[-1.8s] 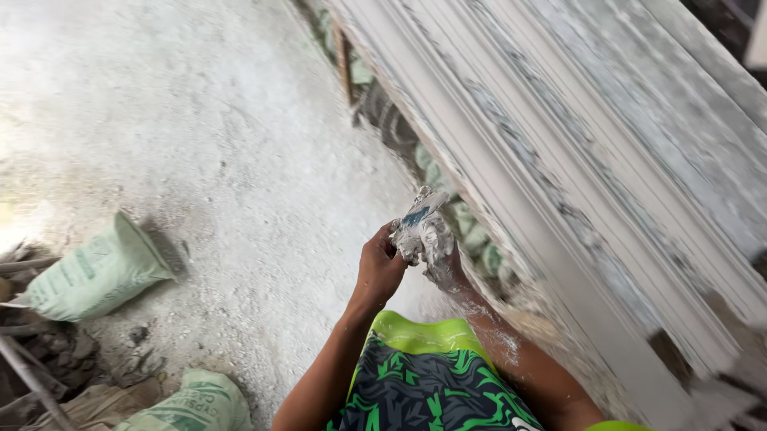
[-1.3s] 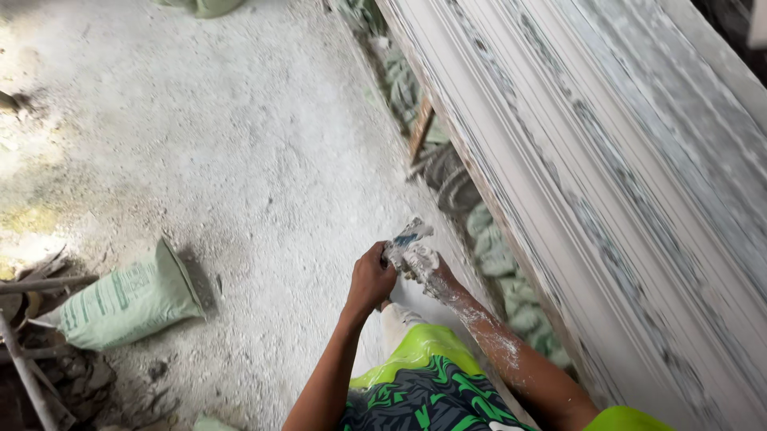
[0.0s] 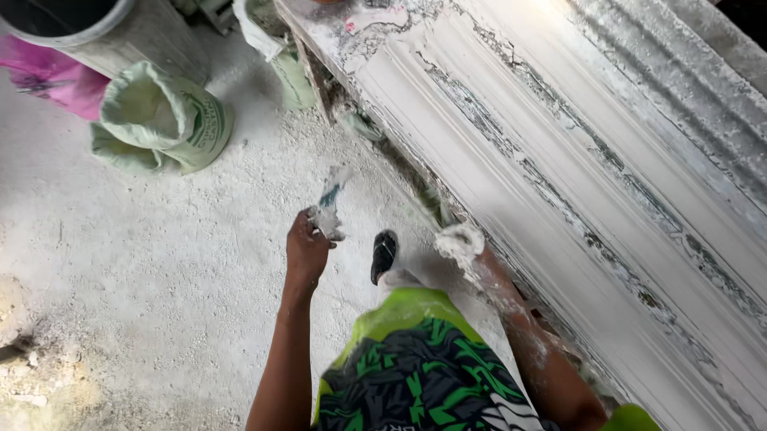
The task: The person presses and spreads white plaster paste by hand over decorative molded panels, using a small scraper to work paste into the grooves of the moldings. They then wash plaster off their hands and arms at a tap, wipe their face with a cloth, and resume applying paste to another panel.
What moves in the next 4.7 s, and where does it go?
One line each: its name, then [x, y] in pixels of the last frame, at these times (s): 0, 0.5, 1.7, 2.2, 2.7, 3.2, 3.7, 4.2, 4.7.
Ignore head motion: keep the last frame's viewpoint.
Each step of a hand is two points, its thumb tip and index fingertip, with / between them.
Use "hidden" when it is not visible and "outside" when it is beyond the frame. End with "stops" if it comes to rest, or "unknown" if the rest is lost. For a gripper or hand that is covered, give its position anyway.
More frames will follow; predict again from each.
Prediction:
plaster-coated scraper with blue patch: [328, 200] [339, 70] [380, 70] [429, 97] [526, 402] outside outside outside outside
plaster-coated scraper with red spots: [374, 20] [374, 20] [395, 55] [459, 82] outside outside outside outside outside
left hand: [325, 233]/[325, 210] [332, 93]/[330, 75] [366, 83]/[372, 57] [394, 115]/[420, 93] [488, 390]/[519, 393] outside outside outside outside
right hand: [452, 237]/[444, 231] [418, 163]/[417, 160] [396, 201]/[403, 200] [407, 272]/[413, 270] outside outside outside outside outside

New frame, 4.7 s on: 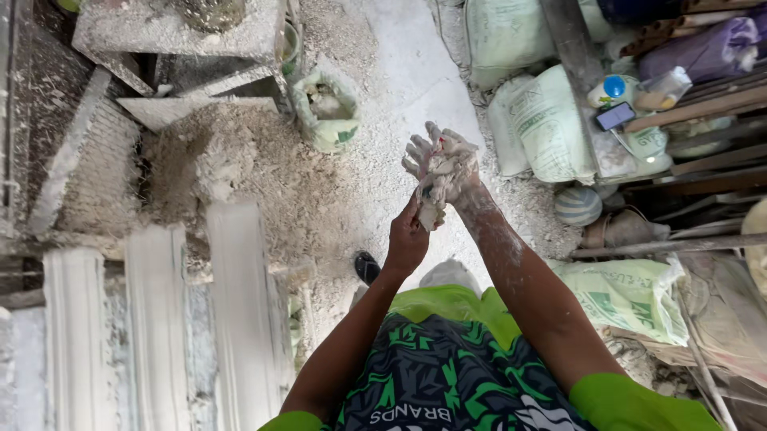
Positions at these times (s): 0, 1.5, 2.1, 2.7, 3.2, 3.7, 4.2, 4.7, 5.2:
plaster-coated scraper with blue patch: [433, 192] outside outside [305, 59] [313, 84] [305, 79] outside outside outside
plaster-coated scraper with red spots: [448, 157] outside outside [283, 54] [292, 80] [288, 71] outside outside outside
left hand: [429, 218]/[427, 187] outside [319, 2]/[288, 15] [329, 54]/[316, 65] [339, 81]/[327, 87] [330, 83]/[316, 87] outside outside outside
right hand: [447, 129]/[423, 121] outside [291, 11]/outside [285, 45]/[270, 50] [274, 55]/[288, 65] [293, 41]/[293, 53] outside outside outside

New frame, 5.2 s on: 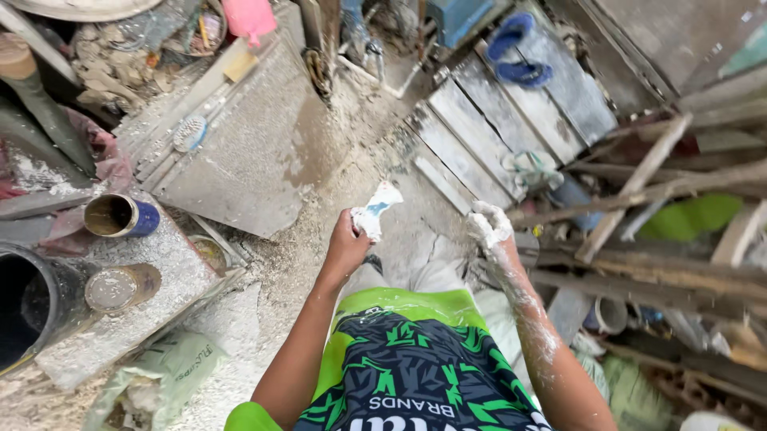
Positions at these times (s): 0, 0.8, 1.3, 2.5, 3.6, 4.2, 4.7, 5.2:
plaster-coated scraper with blue patch: [376, 210] [375, 141] [436, 174] [362, 157] hidden hidden hidden hidden
plaster-coated scraper with red spots: [386, 195] [363, 135] [425, 170] [358, 156] hidden hidden hidden hidden
left hand: [366, 232]/[365, 218] [386, 151]/[364, 157] [457, 176]/[440, 183] [360, 159]/[345, 163] [354, 125]/[346, 138] [350, 112]/[346, 111] [338, 114]/[344, 108] [345, 115]/[346, 115]
right hand: [476, 217]/[476, 206] [380, 72]/[376, 82] [402, 105]/[400, 111] [339, 133]/[332, 136] [345, 112]/[337, 122] [337, 106]/[334, 119] [349, 126]/[356, 131] [337, 101]/[337, 117]

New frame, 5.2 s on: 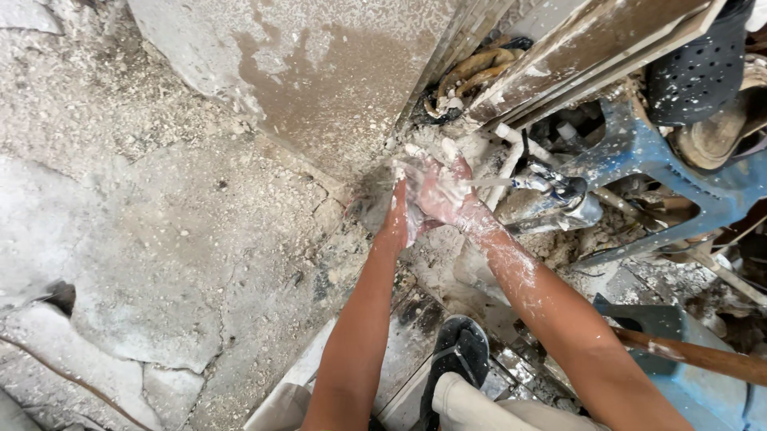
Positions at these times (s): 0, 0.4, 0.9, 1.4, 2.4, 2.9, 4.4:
left hand: [415, 169]/[423, 176] [434, 173]/[422, 176] [426, 163]/[429, 169] [442, 158]/[428, 152] [439, 173]/[432, 155] [428, 158]/[422, 154] [499, 200]/[466, 188]
right hand: [441, 150]/[413, 156] [474, 170]/[477, 142] [409, 167]/[408, 170] [414, 191]/[407, 190] [405, 143]/[406, 144] [414, 172]/[407, 184] [367, 155]/[377, 177]

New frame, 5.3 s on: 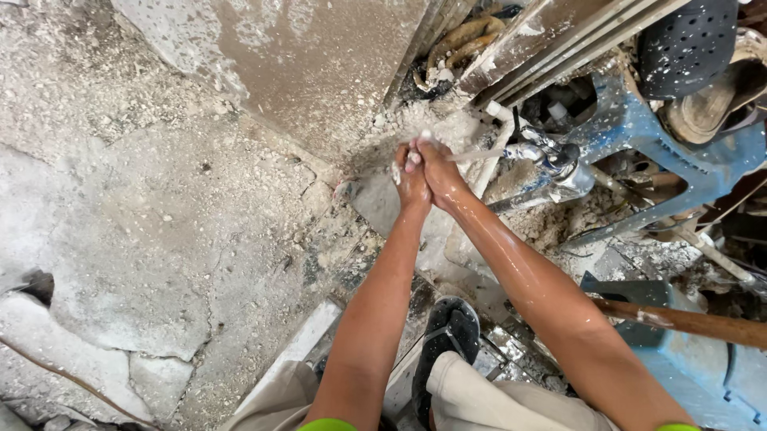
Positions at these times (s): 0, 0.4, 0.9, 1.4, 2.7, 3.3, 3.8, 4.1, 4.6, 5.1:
left hand: [425, 133]/[413, 128] [408, 136]/[412, 132] [413, 123]/[423, 120] [438, 145]/[437, 128] [451, 170]/[446, 129] [449, 172]/[441, 122] [406, 155]/[391, 132] [393, 130]/[403, 126] [476, 172]/[454, 155] [536, 197]/[485, 175]
right hand: [418, 133]/[406, 142] [410, 133]/[395, 153] [402, 154]/[404, 138] [424, 132]/[405, 144] [420, 131]/[415, 147] [432, 125]/[425, 127] [460, 123]/[419, 125] [429, 139]/[399, 139] [397, 97]/[407, 124] [377, 113]/[386, 127]

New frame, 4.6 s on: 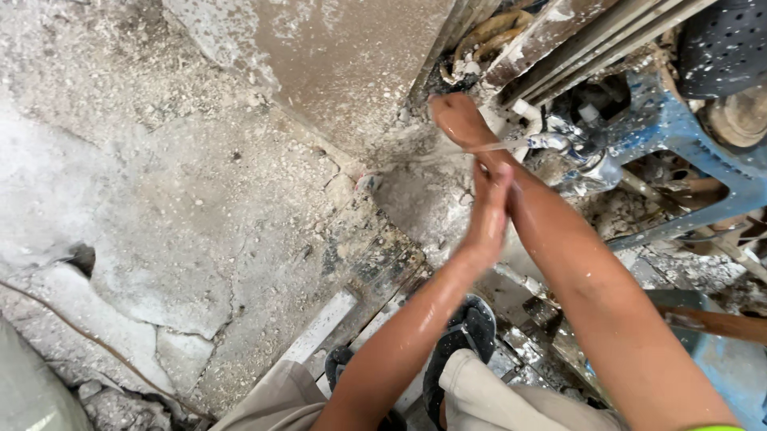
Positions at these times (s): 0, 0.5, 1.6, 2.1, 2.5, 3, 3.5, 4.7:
plaster-coated scraper with blue patch: [370, 183] [370, 183] [370, 183] [373, 185] [375, 187] [420, 177] [423, 173] [449, 147]
plaster-coated scraper with red spots: hidden hidden hidden hidden hidden [406, 175] [409, 171] [395, 154]
left hand: [500, 168]/[479, 153] [561, 195]/[509, 173] [473, 126]/[473, 126] [385, 160]/[379, 150] [367, 201]/[370, 167] [410, 185]/[421, 153] [407, 167]/[418, 152] [398, 141]/[391, 127]
right hand: [424, 94]/[433, 122] [403, 110]/[411, 124] [436, 167]/[430, 175] [434, 154]/[438, 158] [431, 187]/[423, 171] [423, 196]/[432, 170] [430, 184]/[439, 170] [449, 113]/[427, 118]

